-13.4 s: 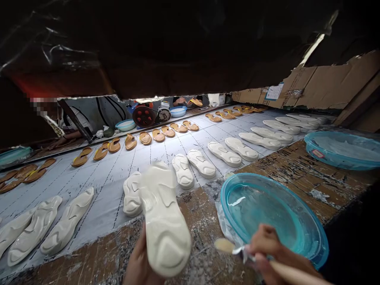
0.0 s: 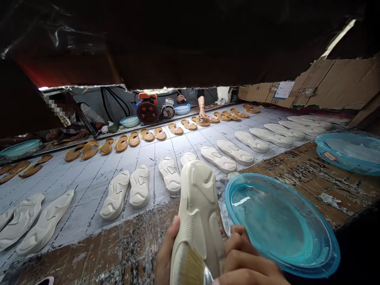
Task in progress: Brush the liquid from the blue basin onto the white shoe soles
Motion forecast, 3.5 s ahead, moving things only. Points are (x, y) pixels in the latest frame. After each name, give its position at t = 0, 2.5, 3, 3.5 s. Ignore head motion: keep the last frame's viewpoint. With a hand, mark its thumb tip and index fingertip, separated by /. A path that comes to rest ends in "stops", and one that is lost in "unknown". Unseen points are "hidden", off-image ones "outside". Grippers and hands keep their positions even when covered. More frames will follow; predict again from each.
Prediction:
wooden-handled brush: (199, 273) hidden hidden (271, 215)
white shoe sole: (197, 226) (161, 230) (67, 207) (67, 207)
white shoe sole: (115, 194) (115, 194) (100, 195) hidden
left hand: (184, 214)/(215, 216) (148, 206)/(169, 195) (89, 197)/(97, 195) unknown

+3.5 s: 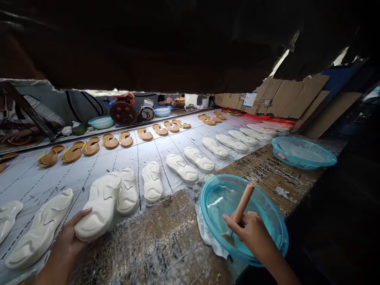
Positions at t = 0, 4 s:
wooden-handled brush: (239, 214) (265, 260)
right hand: (223, 214)/(232, 231) (240, 237)/(241, 240)

